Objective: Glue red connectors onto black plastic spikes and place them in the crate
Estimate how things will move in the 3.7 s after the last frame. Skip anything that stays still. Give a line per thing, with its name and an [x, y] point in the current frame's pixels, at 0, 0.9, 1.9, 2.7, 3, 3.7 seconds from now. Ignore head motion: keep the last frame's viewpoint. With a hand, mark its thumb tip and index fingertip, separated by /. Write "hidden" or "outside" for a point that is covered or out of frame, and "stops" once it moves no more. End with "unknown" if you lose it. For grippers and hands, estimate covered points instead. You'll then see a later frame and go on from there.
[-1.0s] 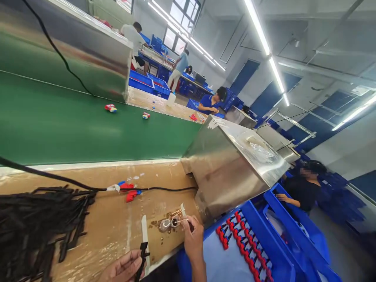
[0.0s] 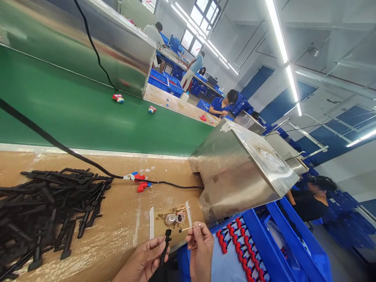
black plastic spike: [165, 247] [162, 253] [156, 265] [150, 261] [147, 259] [142, 265]
wooden glue swab: [188, 228] [176, 237] [172, 245] [165, 246] [161, 247] [190, 232]
left hand: [171, 244]/[168, 240] [166, 248]/[166, 252] [159, 258]/[159, 265] [153, 255]/[156, 259] [152, 252]/[153, 256] [145, 260]/[149, 255]
right hand: [196, 224]/[192, 229] [183, 237]/[176, 239] [178, 241]/[174, 251] [170, 245]/[167, 259] [166, 249]/[160, 264] [196, 233]/[191, 242]

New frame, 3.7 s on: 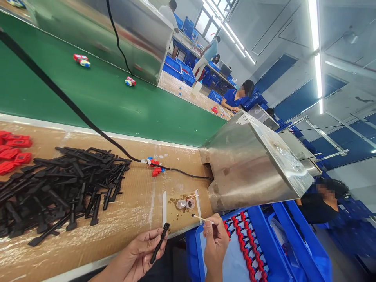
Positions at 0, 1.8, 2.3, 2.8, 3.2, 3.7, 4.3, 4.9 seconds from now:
black plastic spike: [160, 243] hidden hidden [99, 234] [103, 232] [107, 232] [106, 236] [105, 243]
red and blue connector: [157, 171] [157, 169] [148, 188] [146, 190] [145, 198] [137, 211] [137, 218] [132, 226]
right hand: [208, 222]/[203, 229] [158, 178]/[158, 168] [149, 193]/[155, 181] [156, 195]/[149, 186] [152, 202]/[150, 195] [152, 207]/[147, 203] [149, 215]/[140, 219] [142, 235]/[140, 221]

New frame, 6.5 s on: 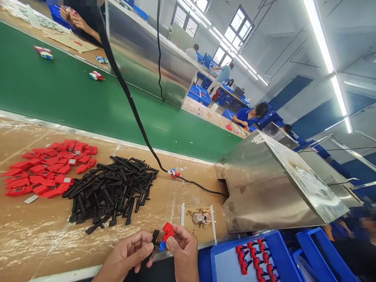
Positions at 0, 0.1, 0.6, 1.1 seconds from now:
red and blue connector: [166, 236] [166, 236] [161, 241] [159, 249]
left hand: [155, 243]/[154, 247] [155, 245]/[153, 251] [155, 248]/[149, 259] [155, 250]/[147, 261]
right hand: [168, 239]/[163, 229] [166, 241]/[163, 229] [159, 244]/[159, 234] [156, 262]/[161, 234]

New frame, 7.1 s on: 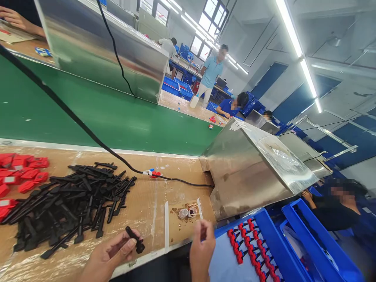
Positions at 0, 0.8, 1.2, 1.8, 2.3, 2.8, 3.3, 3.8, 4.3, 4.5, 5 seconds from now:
black plastic spike: [135, 239] [142, 240] [142, 239] [141, 238] [141, 238] [151, 232] [163, 225] [169, 227] [167, 226] [166, 226] [169, 219]
wooden glue swab: hidden [196, 213] [196, 213] [196, 214] [198, 214] [200, 213] [201, 213] [187, 230] [181, 233] [179, 234] [173, 237]
left hand: [136, 239]/[138, 239] [142, 231]/[146, 238] [145, 231]/[147, 241] [143, 231]/[145, 239] [141, 231]/[145, 238] [154, 224]/[156, 226] [167, 219]/[167, 218] [171, 220]/[172, 219] [171, 220]/[171, 217] [169, 219]/[170, 217] [163, 220]/[170, 224]
right hand: [193, 224]/[193, 223] [195, 211]/[189, 211] [197, 210]/[190, 210] [197, 214]/[191, 210] [201, 210]/[197, 216] [204, 209]/[200, 217] [206, 211]/[204, 212] [196, 230]/[188, 231] [189, 230]/[180, 235] [186, 234]/[177, 238] unknown

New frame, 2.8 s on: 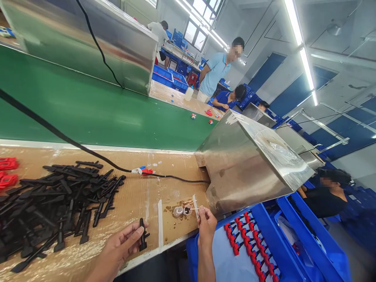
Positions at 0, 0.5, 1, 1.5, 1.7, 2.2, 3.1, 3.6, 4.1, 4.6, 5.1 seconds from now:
black plastic spike: [142, 234] [155, 227] [162, 227] [159, 227] [158, 227] [161, 220] [139, 239] [139, 238] [139, 242] [136, 239] [135, 239]
wooden glue swab: [196, 209] [197, 209] [181, 230] [175, 233] [172, 235] [166, 239] [152, 248] [147, 251] [145, 251] [146, 250] [165, 244]
left hand: [145, 226]/[148, 226] [158, 220]/[160, 218] [164, 221]/[166, 219] [163, 221]/[165, 217] [161, 220]/[163, 217] [154, 222]/[163, 224] [144, 229]/[150, 231] [143, 229]/[149, 232] [144, 234]/[150, 240] [141, 232]/[146, 232] [141, 231]/[146, 230]
right hand: [200, 205]/[196, 213] [202, 208]/[200, 208] [190, 230]/[182, 231] [183, 230]/[174, 235] [180, 235]/[170, 239] unknown

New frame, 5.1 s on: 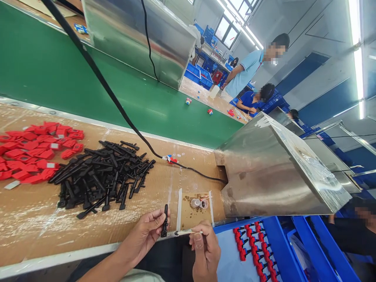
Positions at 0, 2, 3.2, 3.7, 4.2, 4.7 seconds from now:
black plastic spike: [164, 221] [119, 216] [167, 226] [164, 226] [161, 226] [157, 225]
red and blue connector: [172, 160] [167, 164] [187, 233] [185, 233] [182, 234] [172, 226]
left hand: [172, 216]/[172, 215] [118, 208]/[124, 211] [175, 221]/[171, 216] unknown
right hand: [199, 234]/[191, 235] [166, 170]/[172, 168] [183, 233]/[175, 225] unknown

